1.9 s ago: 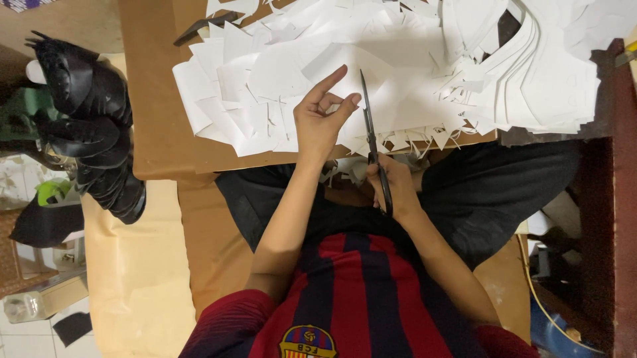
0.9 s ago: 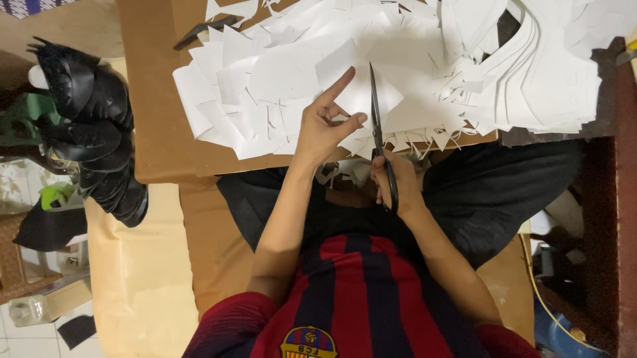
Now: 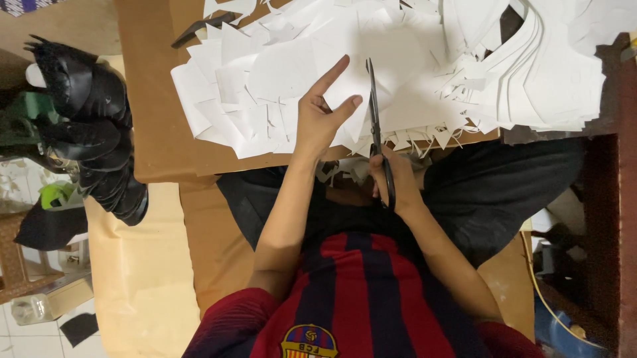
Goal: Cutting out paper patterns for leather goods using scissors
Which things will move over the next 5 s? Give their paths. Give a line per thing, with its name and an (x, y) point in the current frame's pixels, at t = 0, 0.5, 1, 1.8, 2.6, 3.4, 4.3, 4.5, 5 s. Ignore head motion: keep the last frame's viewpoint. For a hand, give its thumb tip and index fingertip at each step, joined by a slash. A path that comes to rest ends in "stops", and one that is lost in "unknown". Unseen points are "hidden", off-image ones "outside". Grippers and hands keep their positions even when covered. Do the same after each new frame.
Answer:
large black scissors: (376, 129) (380, 124) (379, 131) (377, 130) (377, 132) (382, 124) (382, 96) (395, 113) (395, 113)
curved white paper pattern piece: (356, 85) (361, 88) (359, 87) (357, 87) (351, 93) (360, 105) (335, 73) (359, 76) (478, 13)
left hand: (359, 101)/(344, 63) (368, 104)/(350, 66) (358, 108)/(349, 65) (361, 103)/(352, 67) (364, 111)/(357, 65) (372, 123)/(366, 78) (332, 91)/(330, 83) (357, 92)/(353, 99) (369, 103)/(358, 83)
right hand: (371, 157)/(372, 171) (379, 156)/(364, 154) (376, 160)/(373, 174) (375, 158)/(374, 172) (378, 158)/(370, 168) (382, 139)/(371, 145) (380, 124)/(401, 112) (398, 101)/(403, 104) (459, 29)/(487, 18)

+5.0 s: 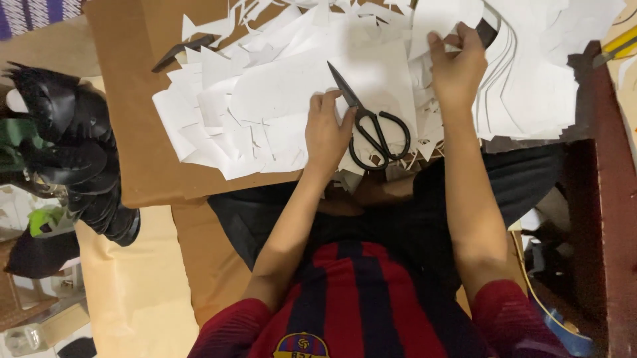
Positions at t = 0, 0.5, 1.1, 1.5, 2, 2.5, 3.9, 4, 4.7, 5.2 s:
large black scissors: (362, 111) (362, 101) (420, 133) (388, 163) (364, 169) (365, 163) (363, 160) (363, 161) (360, 152) (363, 145)
curved white paper pattern piece: (445, 22) (440, 39) stops
white paper pattern piece: (383, 80) (383, 80) (333, 53) (318, 67) (343, 88) (345, 90) (346, 101) (346, 101) (343, 114) (335, 109)
left hand: (352, 111)/(340, 93) (349, 128)/(324, 107) (295, 66)/(293, 61) (322, 114)/(321, 95) (348, 125)/(343, 95) (356, 126)/(347, 96) (357, 132)/(346, 104) (357, 133)/(345, 104) (354, 131)/(346, 102) (348, 125)/(346, 89)
right hand: (432, 36)/(457, 26) (368, 133)/(386, 115) (394, 161)/(407, 153) (374, 185)/(381, 184) (359, 186)/(357, 187) (363, 175)/(357, 193) (362, 169)/(361, 195) (360, 167)/(362, 198) (362, 160)/(358, 188) (362, 158)/(366, 182)

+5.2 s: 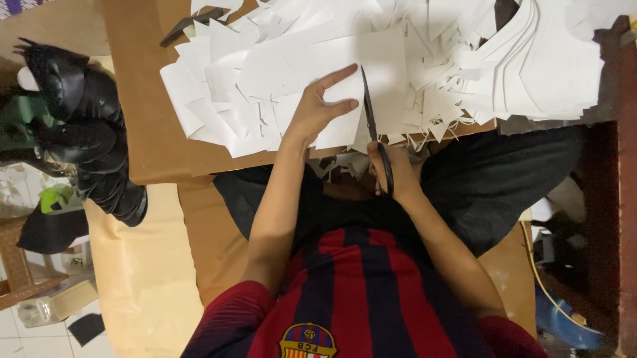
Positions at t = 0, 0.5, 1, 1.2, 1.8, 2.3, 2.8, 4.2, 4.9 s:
large black scissors: (372, 127) (374, 117) (372, 118) (371, 116) (383, 108) (450, 80) (375, 143) (369, 142) (373, 134)
white paper pattern piece: (343, 92) (343, 90) (341, 90) (341, 91) (347, 105) (357, 76) (327, 58) (346, 79) (350, 88)
left hand: (356, 109)/(355, 71) (362, 101)/(357, 62) (361, 100)/(354, 62) (362, 103)/(355, 64) (364, 116)/(359, 74) (350, 131)/(350, 130) (343, 85)/(328, 49) (352, 95)/(339, 60) (360, 107)/(352, 76)
right hand: (369, 143)/(373, 169) (374, 139)/(368, 154) (367, 138)/(367, 158) (366, 138)/(366, 153) (379, 121)/(375, 135) (379, 98)/(399, 96) (366, 168)/(365, 158) (363, 171)/(367, 181) (366, 153)/(369, 174)

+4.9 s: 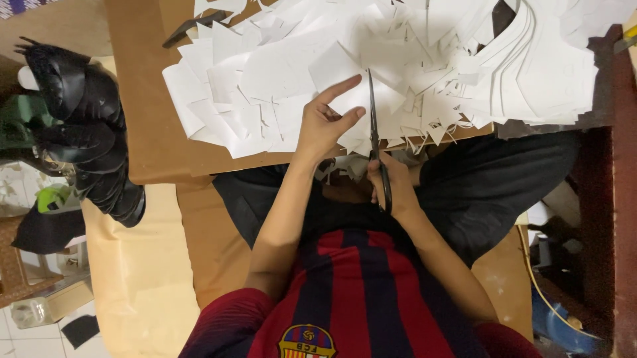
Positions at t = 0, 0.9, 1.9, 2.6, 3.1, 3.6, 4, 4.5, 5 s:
large black scissors: (375, 137) (375, 135) (374, 136) (373, 136) (374, 136) (376, 126) (387, 99) (394, 93) (402, 84)
white paper pattern piece: (353, 92) (356, 93) (354, 92) (350, 97) (348, 101) (352, 102) (350, 72) outside (468, 23)
left hand: (363, 111)/(356, 80) (364, 111)/(357, 77) (361, 109)/(356, 74) (363, 115)/(357, 72) (364, 121)/(355, 69) (366, 123)/(362, 72) (357, 79)/(350, 70) (455, 21)/outside (382, 114)/(357, 86)
right hand: (369, 156)/(370, 177) (373, 155)/(368, 176) (371, 158)/(373, 178) (370, 161)/(369, 173) (367, 163)/(365, 170) (372, 144)/(369, 164) (381, 126)/(398, 132) (387, 115)/(410, 111) (394, 108)/(415, 107)

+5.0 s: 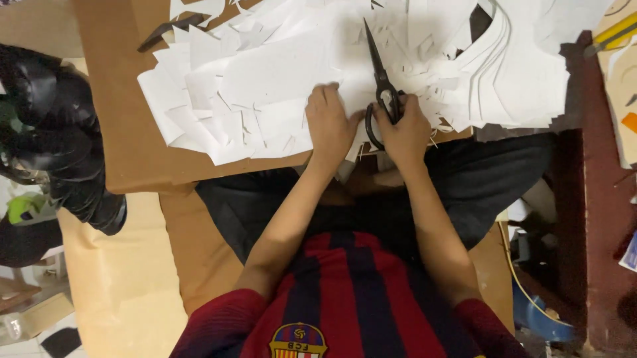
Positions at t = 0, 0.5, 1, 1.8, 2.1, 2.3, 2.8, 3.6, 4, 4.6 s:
large black scissors: (383, 83) (398, 89) (402, 81) (409, 69) (384, 140) (372, 149) (366, 140) (366, 142) (361, 148) (369, 142)
angular white paper piece: (356, 89) (348, 93) (327, 74) (349, 94) (314, 66) (322, 77) (322, 85) (319, 86) (301, 76) (322, 89)
left hand: (366, 113)/(339, 86) (358, 83)/(328, 80) (346, 77)/(346, 84) (362, 107)/(357, 72) (349, 92)/(325, 45) (350, 98)/(330, 51) (353, 110)/(335, 67) (352, 111)/(336, 69) (339, 94)/(321, 57) (354, 110)/(339, 74)
right hand: (376, 107)/(397, 105) (388, 119)/(401, 117) (372, 104)/(392, 105) (373, 106)/(397, 91) (376, 164)/(369, 151) (364, 172)/(357, 158) (363, 176)/(355, 157) (357, 169)/(362, 176) (353, 180)/(360, 183) (363, 171)/(355, 156)

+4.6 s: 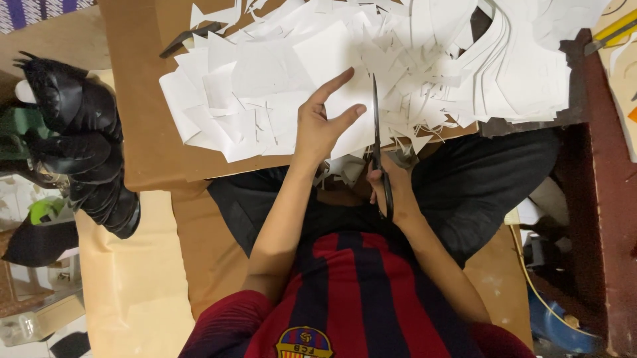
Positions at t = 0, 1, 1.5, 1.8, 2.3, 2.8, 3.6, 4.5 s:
large black scissors: (377, 144) (378, 145) (380, 139) (381, 140) (381, 141) (381, 141) (386, 135) (432, 102)
angular white paper piece: (340, 87) (341, 89) (344, 105) (348, 109) (349, 108) (349, 109) (357, 120) (359, 168)
left hand: (365, 112)/(351, 77) (366, 112)/(351, 75) (359, 117)/(354, 81) (361, 122)/(360, 87) (363, 121)/(361, 85) (362, 122)/(360, 85) (370, 136)/(374, 100) (359, 177)/(378, 147)
right hand: (373, 171)/(362, 158) (371, 164)/(372, 186) (372, 158)/(368, 153) (366, 162)/(376, 135) (382, 161)/(367, 158) (375, 159)/(371, 176) (383, 155)/(377, 149) (384, 134)/(403, 132)

